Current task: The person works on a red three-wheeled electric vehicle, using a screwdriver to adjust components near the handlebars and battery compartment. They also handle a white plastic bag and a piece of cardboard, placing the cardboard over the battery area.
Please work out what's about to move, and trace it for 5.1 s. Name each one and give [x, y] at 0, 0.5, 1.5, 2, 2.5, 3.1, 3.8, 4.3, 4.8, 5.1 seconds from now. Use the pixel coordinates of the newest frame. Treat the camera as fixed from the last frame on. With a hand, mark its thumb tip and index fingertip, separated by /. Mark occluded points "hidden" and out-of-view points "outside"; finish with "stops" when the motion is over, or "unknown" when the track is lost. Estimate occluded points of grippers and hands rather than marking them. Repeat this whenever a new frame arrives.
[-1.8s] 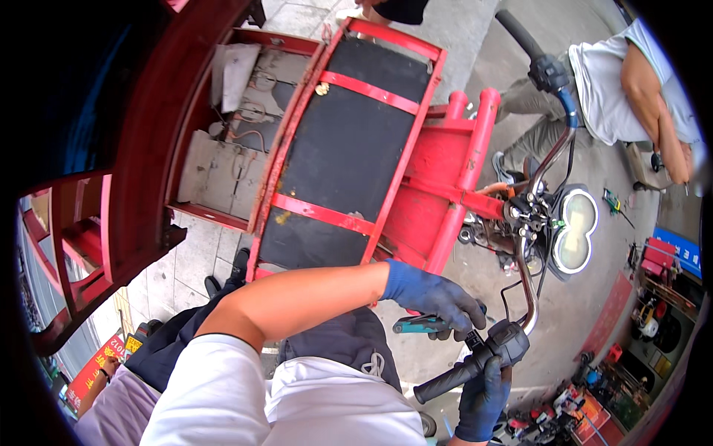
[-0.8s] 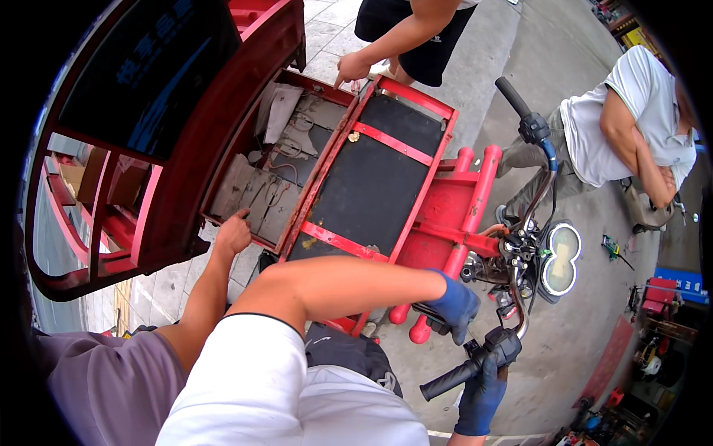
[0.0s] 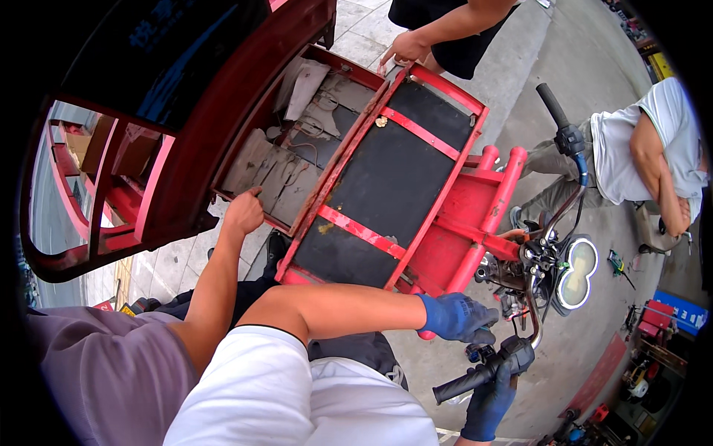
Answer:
teal folding hex key set: hidden hidden [438, 334] hidden hidden hidden [453, 320] stops
left hand: [484, 343]/[485, 322] [474, 342]/[485, 323] [492, 343]/[486, 340] [479, 351]/[480, 335] [469, 347]/[474, 331] [476, 336]/[479, 323] [491, 303]/[468, 334] [483, 312]/[459, 314] [470, 343]/[464, 341] [469, 330]/[473, 319]
right hand: [512, 364]/[510, 352] [511, 365]/[509, 355] [510, 368]/[506, 355] [507, 363]/[505, 351] [507, 364]/[502, 349] [505, 364]/[496, 348] [467, 352]/[489, 345] [469, 347]/[481, 341] [473, 355]/[492, 344] [482, 359]/[493, 346]

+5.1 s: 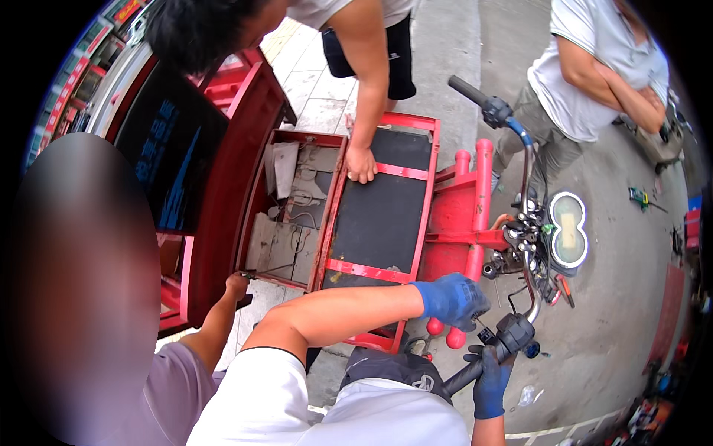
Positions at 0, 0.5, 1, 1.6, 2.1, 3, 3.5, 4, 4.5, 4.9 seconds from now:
teal folding hex key set: [444, 314] [450, 311] [450, 312] [449, 314] [442, 298] [441, 299] [444, 298] [440, 309] [434, 322] [428, 304]
left hand: [469, 324]/[471, 313] [478, 337]/[471, 329] [477, 327]/[475, 323] [485, 338]/[473, 336] [478, 319]/[478, 317] [483, 326]/[483, 321] [484, 318]/[484, 318] [483, 331]/[474, 321] [485, 317]/[468, 321] [483, 305]/[464, 311]
right hand: [490, 347]/[504, 332] [500, 347]/[509, 329] [500, 346]/[506, 331] [499, 347]/[508, 331] [496, 347]/[511, 329] [497, 346]/[508, 331] [498, 346]/[509, 330] [497, 343]/[509, 327] [480, 330]/[498, 317] [474, 323]/[503, 307]

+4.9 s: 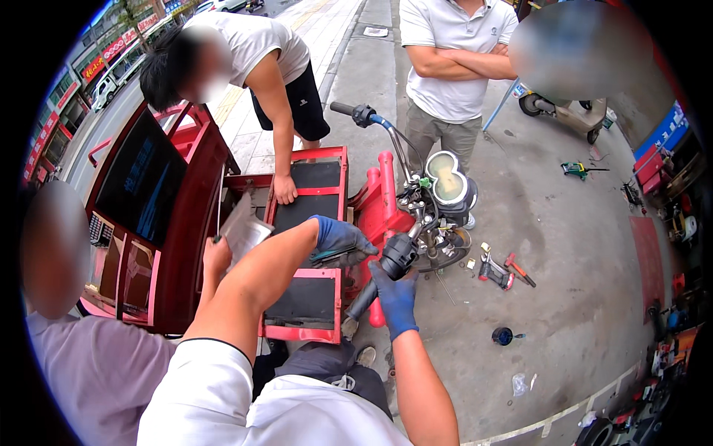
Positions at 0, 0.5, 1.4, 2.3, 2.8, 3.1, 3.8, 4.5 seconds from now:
teal folding hex key set: [329, 255] [307, 312] [376, 276] hidden hidden hidden hidden hidden
left hand: [378, 250]/[363, 258] [314, 284]/[317, 288] [264, 268]/[265, 270] [256, 276]/[239, 285] [261, 272]/[242, 276] [253, 261]/[238, 258] [249, 272]/[234, 266] [233, 259]/[233, 269]
right hand: [374, 265]/[407, 257] [403, 301]/[399, 297] [373, 277]/[375, 258] [384, 286]/[389, 267] [363, 273]/[369, 257] [375, 279]/[382, 263] [361, 280]/[373, 262] [367, 275]/[374, 263]

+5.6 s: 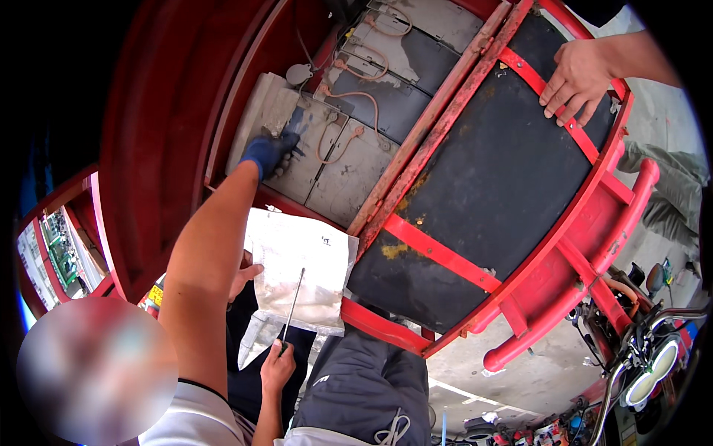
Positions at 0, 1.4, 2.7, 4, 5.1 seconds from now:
left hand: [300, 136]/[288, 154] [317, 132]/[324, 133] [321, 165]/[302, 167] [301, 187]/[302, 185] [419, 347]/[410, 334]

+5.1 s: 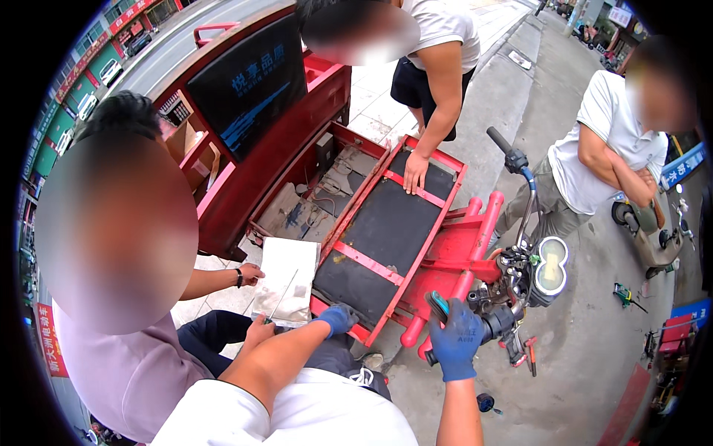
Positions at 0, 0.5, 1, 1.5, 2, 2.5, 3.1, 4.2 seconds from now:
teal folding hex key set: [438, 307] [486, 344] outside [464, 428] [488, 405] [511, 394] hidden hidden
left hand: [358, 318]/[352, 318] [338, 320]/[332, 318] [365, 319]/[359, 320] [378, 317]/[374, 321] [389, 312]/[386, 323] [365, 372]/[361, 373] [363, 386]/[361, 388] [367, 357]/[366, 360]
right hand: [434, 314]/[447, 303] [519, 323]/[500, 316] [447, 429]/[442, 432] [470, 415]/[466, 423] [491, 392]/[488, 398] [512, 382]/[509, 389] [487, 384]/[490, 383] [490, 407]/[494, 407]

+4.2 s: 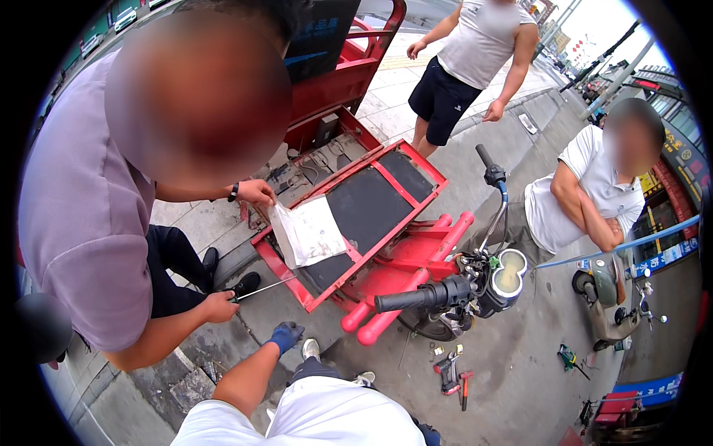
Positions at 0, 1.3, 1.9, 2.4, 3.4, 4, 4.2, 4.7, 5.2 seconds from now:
left hand: [302, 330]/[300, 336] [301, 369]/[294, 369] [308, 370]/[298, 371] [314, 190]/[310, 195] [276, 213]/[272, 212] [275, 211]/[269, 207] [289, 191]/[281, 197] [316, 236]/[315, 246] [260, 406]/[257, 402]
right hand: [419, 420]/[424, 421] [423, 404]/[424, 404] [433, 388]/[434, 389] [435, 398]/[435, 403] [431, 417]/[432, 422] [431, 432]/[431, 437] [422, 437]/[421, 443] [428, 398]/[428, 404] [431, 390]/[432, 391]

